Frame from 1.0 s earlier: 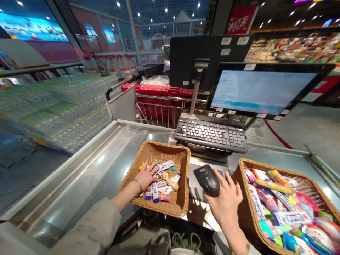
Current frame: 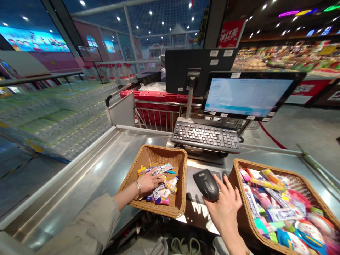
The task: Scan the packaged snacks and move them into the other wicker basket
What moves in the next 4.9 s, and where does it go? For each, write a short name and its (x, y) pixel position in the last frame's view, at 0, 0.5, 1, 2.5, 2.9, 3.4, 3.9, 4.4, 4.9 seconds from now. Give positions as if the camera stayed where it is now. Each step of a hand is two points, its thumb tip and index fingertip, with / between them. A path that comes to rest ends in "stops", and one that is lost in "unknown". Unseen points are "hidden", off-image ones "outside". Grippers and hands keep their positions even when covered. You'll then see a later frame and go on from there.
black handheld barcode scanner: (206, 184) (211, 183) (218, 184) (217, 191) (218, 190) (216, 190) (216, 190) (221, 193) (236, 196)
long white and blue candy stick pack: (156, 191) (166, 165) (180, 169) (196, 166) (198, 163) (196, 162) (196, 161) (202, 161) (217, 161)
left hand: (156, 187)/(161, 191) (166, 167)/(168, 159) (179, 162)/(182, 163) (187, 164)/(191, 150) (190, 163)/(196, 154) (191, 163)/(195, 158) (192, 162)/(196, 157) (197, 162)/(201, 157) (209, 162)/(214, 158)
right hand: (207, 193)/(208, 190) (213, 192)/(213, 185) (220, 193)/(220, 185) (222, 199)/(220, 193) (223, 200)/(221, 193) (221, 198)/(220, 194) (221, 197)/(218, 192) (226, 200)/(223, 196) (242, 205)/(241, 195)

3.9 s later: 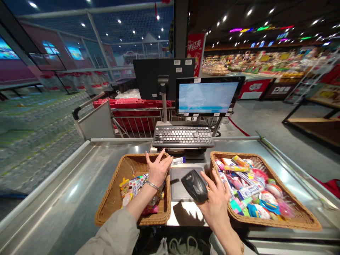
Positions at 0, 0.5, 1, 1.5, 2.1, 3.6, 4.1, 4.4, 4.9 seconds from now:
black handheld barcode scanner: (194, 186) (199, 187) (211, 187) (233, 188) (281, 204) (186, 185) (182, 184) (181, 185) (185, 185)
long white and blue candy stick pack: (173, 162) (177, 161) (186, 159) (200, 158) (235, 166) (241, 179) stops
left hand: (172, 164)/(175, 158) (176, 163)/(179, 158) (186, 161)/(190, 156) (203, 159)/(207, 156) (237, 166)/(245, 159) (148, 187)/(146, 173) (128, 193)/(129, 182) (124, 195)/(131, 188) (129, 195)/(130, 198)
right hand: (199, 191)/(197, 187) (204, 192)/(201, 189) (217, 193)/(215, 184) (231, 193)/(236, 183) (275, 208)/(293, 200) (186, 192)/(187, 182) (181, 191)/(183, 183) (180, 192)/(183, 185) (184, 192)/(187, 188)

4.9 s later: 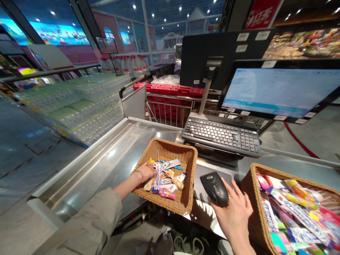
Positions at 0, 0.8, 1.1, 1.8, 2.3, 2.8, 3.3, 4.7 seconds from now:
black handheld barcode scanner: (214, 188) (218, 190) (218, 190) (223, 193) (230, 198) (234, 201) (237, 200) (254, 209)
small cream and white snack packet: (151, 178) (158, 175) (163, 174) (178, 162) (192, 161) (203, 162) (207, 161) (218, 162)
left hand: (152, 173)/(153, 176) (155, 181)/(157, 174) (158, 178)/(160, 171) (174, 164)/(174, 160) (188, 164)/(188, 159) (201, 166)/(199, 160) (205, 164)/(205, 158) (218, 165)/(218, 159)
right hand: (213, 195)/(215, 192) (216, 197)/(219, 192) (217, 198)/(218, 193) (225, 202)/(225, 198) (232, 208)/(232, 204) (238, 212)/(236, 202) (241, 212)/(238, 202) (258, 221)/(256, 210)

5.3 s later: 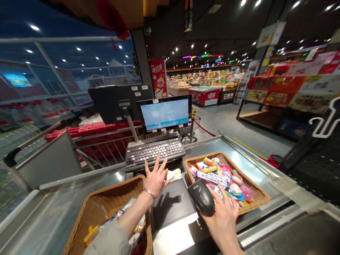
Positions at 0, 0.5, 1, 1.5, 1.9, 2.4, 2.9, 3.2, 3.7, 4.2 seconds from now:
black handheld barcode scanner: (201, 197) (215, 197) (232, 199) (220, 192) (202, 189) (172, 200) (159, 210) (160, 211) (164, 210) (166, 209)
small cream and white snack packet: (174, 174) (186, 173) (209, 173) (214, 177) stops
pink candy tube: outside outside outside outside outside outside outside outside outside (134, 246)
left hand: (171, 177)/(168, 172) (182, 174)/(182, 168) (204, 170)/(209, 161) (191, 171)/(190, 158) (172, 182)/(168, 166) (137, 207)/(133, 188) (111, 238)/(111, 217) (116, 252)/(121, 236) outside outside/(127, 249)
right hand: (203, 204)/(202, 195) (212, 202)/(215, 196) (228, 205)/(233, 199) (218, 198)/(221, 195) (201, 196)/(204, 190) (174, 209)/(174, 202) (159, 220)/(162, 215) (161, 220)/(164, 216) (165, 220)/(167, 214) (168, 218)/(169, 214)

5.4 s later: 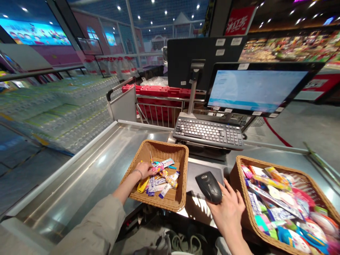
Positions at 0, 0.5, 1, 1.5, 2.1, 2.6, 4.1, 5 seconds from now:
black handheld barcode scanner: (209, 187) (209, 187) (210, 186) (211, 185) (220, 188) (229, 191) (230, 193) (248, 196)
pink candy tube: (157, 169) (160, 175) (161, 168) (168, 158) (188, 155) (202, 157) (205, 155) (212, 157)
left hand: (156, 173)/(153, 170) (158, 182)/(156, 174) (157, 171)/(158, 165) (161, 159)/(164, 156) (183, 152)/(183, 152) (199, 152)/(198, 153) (204, 151)/(204, 151) (213, 153)/(213, 153)
right hand: (208, 194)/(210, 188) (209, 194)/(210, 189) (210, 194)/(211, 189) (211, 193)/(212, 190) (221, 196)/(222, 193) (231, 201)/(231, 190) (233, 203)/(231, 195) (250, 206)/(250, 195)

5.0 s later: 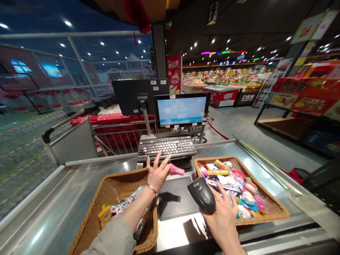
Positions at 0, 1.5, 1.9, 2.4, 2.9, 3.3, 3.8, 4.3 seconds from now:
black handheld barcode scanner: (201, 195) (242, 201) (247, 199) (230, 193) (200, 191) (182, 195) (171, 198) (169, 199)
pink candy tube: (176, 170) (208, 172) (213, 164) (207, 165) stops
left hand: (171, 167)/(171, 167) (207, 168)/(208, 164) (213, 165)/(214, 155) (200, 169)/(197, 153) (171, 184)/(168, 166) (149, 197)/(144, 179) (125, 215)/(121, 194) (108, 221)/(111, 204)
right hand: (204, 203)/(203, 193) (238, 207)/(243, 201) (243, 205)/(248, 197) (227, 198)/(231, 192) (201, 200)/(201, 193) (183, 204)/(184, 198) (172, 207)/(173, 202) (168, 208)/(171, 205)

